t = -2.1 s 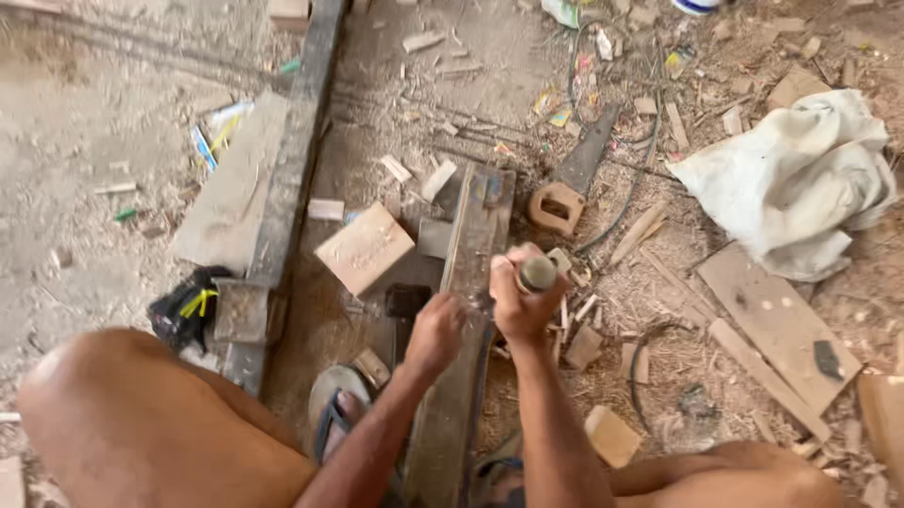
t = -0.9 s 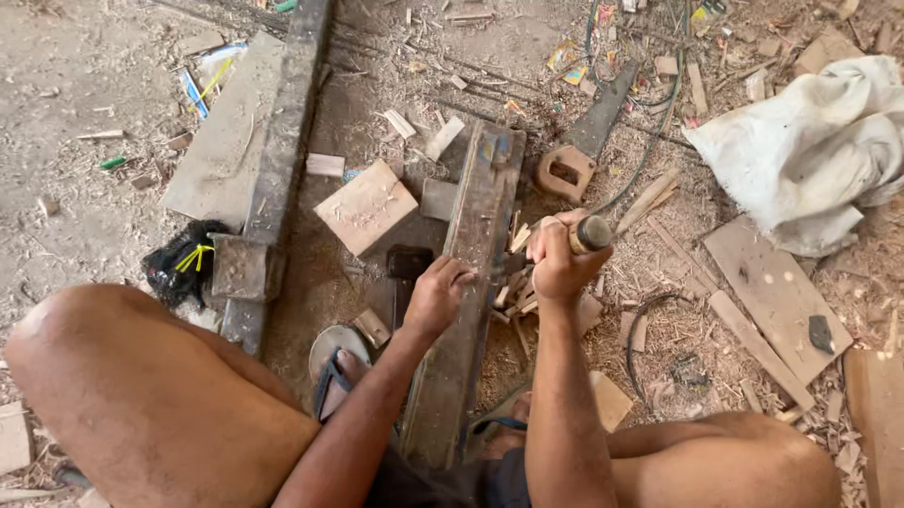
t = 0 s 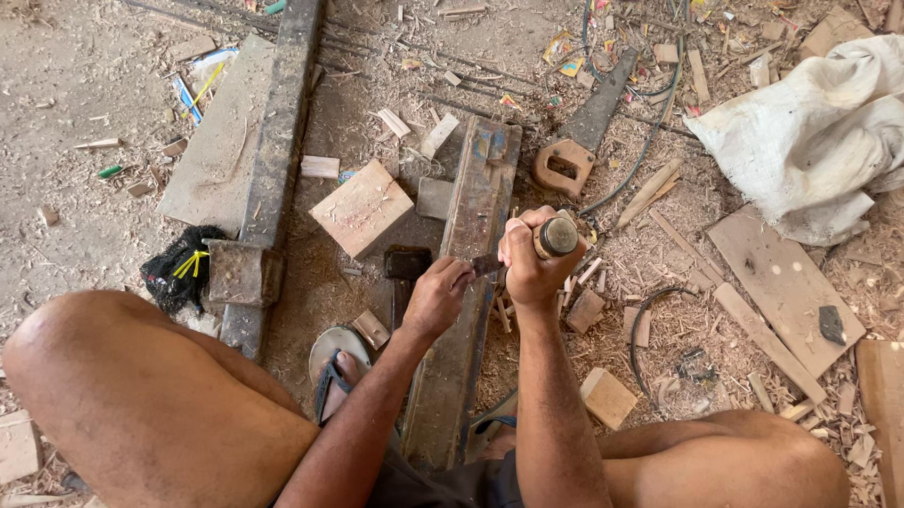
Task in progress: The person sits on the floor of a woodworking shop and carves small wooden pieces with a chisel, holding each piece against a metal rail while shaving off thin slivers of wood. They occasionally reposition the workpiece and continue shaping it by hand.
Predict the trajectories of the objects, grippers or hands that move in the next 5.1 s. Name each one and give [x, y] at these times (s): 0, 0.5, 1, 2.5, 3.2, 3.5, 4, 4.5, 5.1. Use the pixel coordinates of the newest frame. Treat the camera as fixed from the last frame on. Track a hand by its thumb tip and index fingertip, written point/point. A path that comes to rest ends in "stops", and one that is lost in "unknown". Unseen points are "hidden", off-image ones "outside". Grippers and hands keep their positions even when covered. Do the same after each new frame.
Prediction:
chisel with wooden handle: [530, 247] [525, 247] [519, 250] [554, 244] [533, 244] [530, 243] [527, 241] [514, 245] [513, 245]
right hand: [519, 223]/[514, 238] [512, 224]/[506, 234] [508, 228]/[502, 243] [553, 220]/[546, 231] [526, 219]/[516, 233] [518, 218]/[513, 232] [518, 215]/[512, 229] [504, 222]/[501, 235] [502, 218]/[500, 226]

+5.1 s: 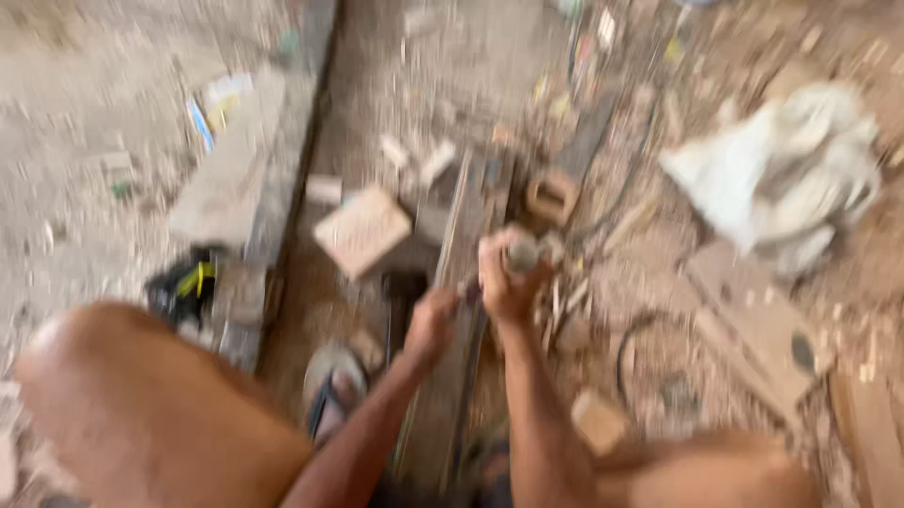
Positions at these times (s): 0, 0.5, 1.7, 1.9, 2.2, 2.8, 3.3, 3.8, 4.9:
chisel with wooden handle: [506, 265] [498, 266] [555, 275] [532, 277] [523, 291] [548, 270] [542, 264] [527, 260] [516, 256]
small wooden peg: [458, 290] [461, 290] [418, 246] hidden hidden hidden hidden hidden hidden
small flat pinkish wood piece: [323, 189] [323, 189] [323, 189] [323, 189] [368, 207] [453, 241] [462, 282] stops
left hand: [457, 313]/[465, 301] [455, 302]/[463, 300] [424, 243]/[415, 247] [367, 214]/[365, 203] [336, 208]/[342, 189] [439, 255]/[449, 249] [450, 291]/[458, 277] [458, 290]/[459, 277] [459, 285]/[457, 278]
right hand: [496, 240]/[494, 248] [481, 240]/[482, 261] [560, 246]/[555, 259] [525, 255]/[516, 267] [514, 272]/[508, 280] [546, 247]/[542, 256] [538, 239]/[534, 242] [523, 237]/[515, 247] [502, 225]/[497, 237]

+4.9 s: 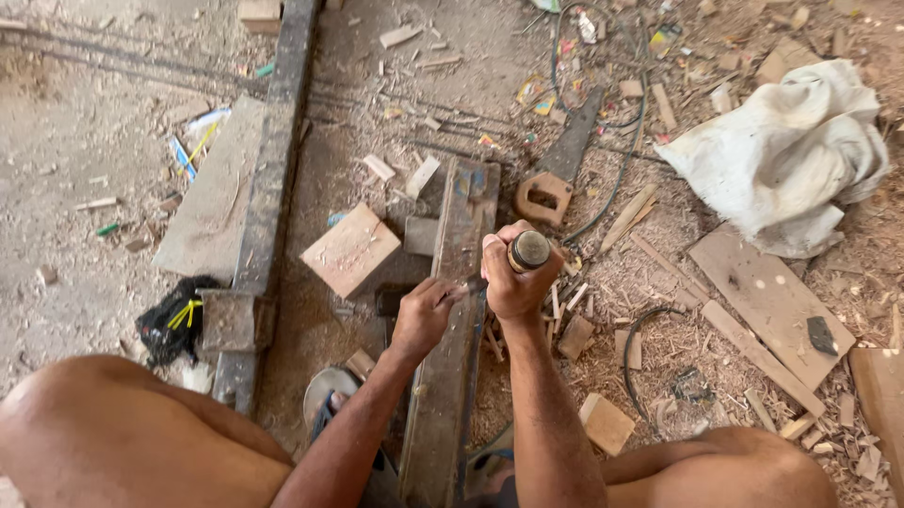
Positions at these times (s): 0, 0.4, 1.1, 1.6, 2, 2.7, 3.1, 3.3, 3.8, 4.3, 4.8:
chisel with wooden handle: [508, 265] [491, 260] [504, 262] [521, 265] [506, 265] [493, 261] [525, 261] [514, 263] [500, 260] stops
right hand: [492, 235]/[488, 247] [477, 234]/[481, 258] [496, 241]/[489, 251] [518, 243]/[513, 255] [494, 240]/[490, 252] [483, 235]/[479, 247] [517, 237]/[510, 251] [507, 236]/[501, 252] [485, 233]/[485, 250] [483, 230]/[478, 244] [491, 234]/[485, 249]

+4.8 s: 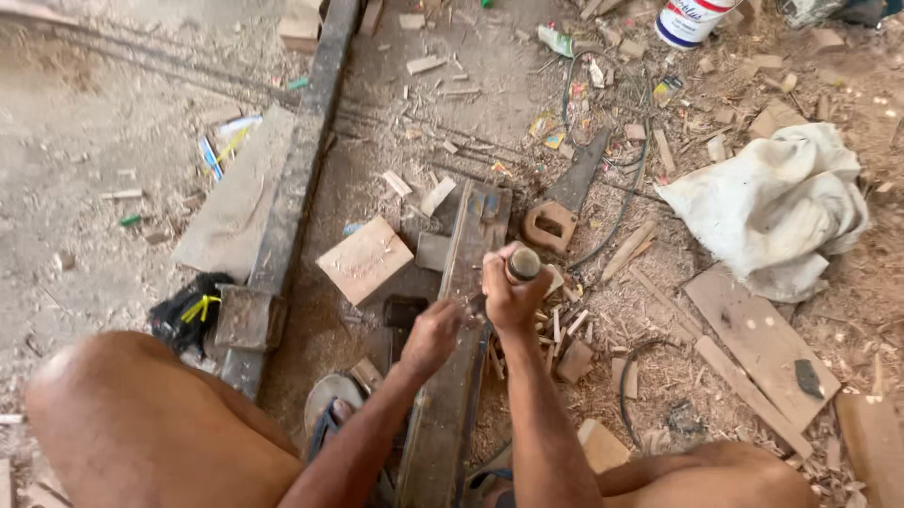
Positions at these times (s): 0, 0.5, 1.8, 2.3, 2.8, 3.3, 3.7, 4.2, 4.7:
chisel with wooden handle: [508, 277] [509, 281] [528, 288] [518, 288] [405, 324] [481, 284] [492, 291] [499, 286] [507, 297]
small flat pinkish wood piece: [466, 309] hidden [463, 320] [460, 319] [449, 321] [439, 323] [451, 320] hidden hidden
left hand: [459, 317]/[463, 313] [462, 321]/[463, 317] [460, 323]/[460, 316] [464, 323]/[463, 318] [389, 298]/[391, 302] [448, 326]/[449, 313] [455, 324]/[455, 315] [452, 326]/[460, 320] [457, 337]/[466, 324]
right hand: [501, 253]/[495, 268] [503, 258]/[501, 270] [520, 263]/[515, 275] [508, 265]/[503, 278] [381, 302]/[394, 307] [461, 267]/[465, 286] [478, 267]/[474, 279] [495, 261]/[491, 275] [491, 265]/[487, 283]

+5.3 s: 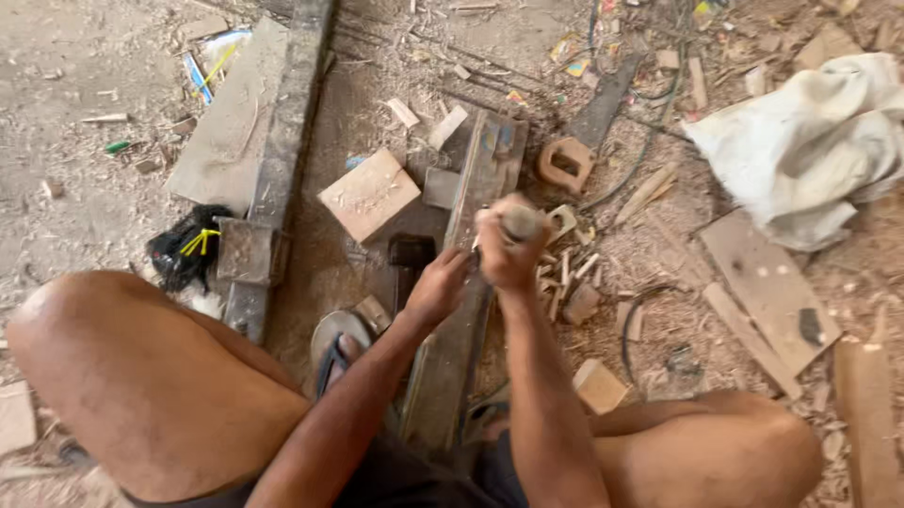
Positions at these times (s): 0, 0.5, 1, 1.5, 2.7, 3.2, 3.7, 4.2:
chisel with wooden handle: [506, 237] [511, 232] [508, 232] [489, 228] [565, 237] [562, 240] [541, 242] [531, 237]
right hand: [487, 208]/[490, 222] [498, 208]/[493, 218] [497, 206]/[496, 216] [473, 206]/[475, 221] [564, 213]/[560, 224] [563, 213]/[558, 224] [543, 214]/[537, 223] [521, 213]/[514, 227]

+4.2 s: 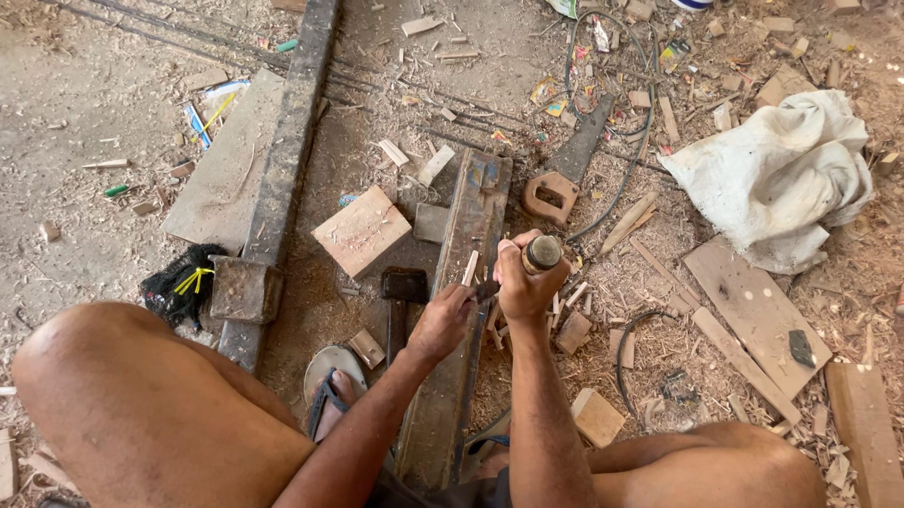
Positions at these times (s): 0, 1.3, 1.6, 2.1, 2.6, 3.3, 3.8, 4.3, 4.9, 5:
chisel with wooden handle: [520, 267] [548, 276] [527, 271] [512, 265] [567, 273] [502, 265] [492, 269] [484, 305] [486, 293] [483, 308]
small flat pinkish wood piece: [469, 301] hidden hidden [438, 280] [448, 215] [477, 228] stops
left hand: [470, 304]/[473, 294] [468, 304]/[476, 297] [460, 303]/[469, 299] [439, 274]/[432, 265] [439, 211]/[439, 211] [475, 239]/[475, 242] [476, 252]/[473, 249] stops
right hand: [509, 244]/[503, 257] [529, 243]/[523, 251] [508, 248]/[505, 253] [498, 253]/[508, 264] [569, 318]/[557, 259] [499, 295]/[513, 270] [485, 293]/[503, 268] [479, 336]/[495, 318] [483, 322]/[497, 306] [485, 305]/[498, 287]

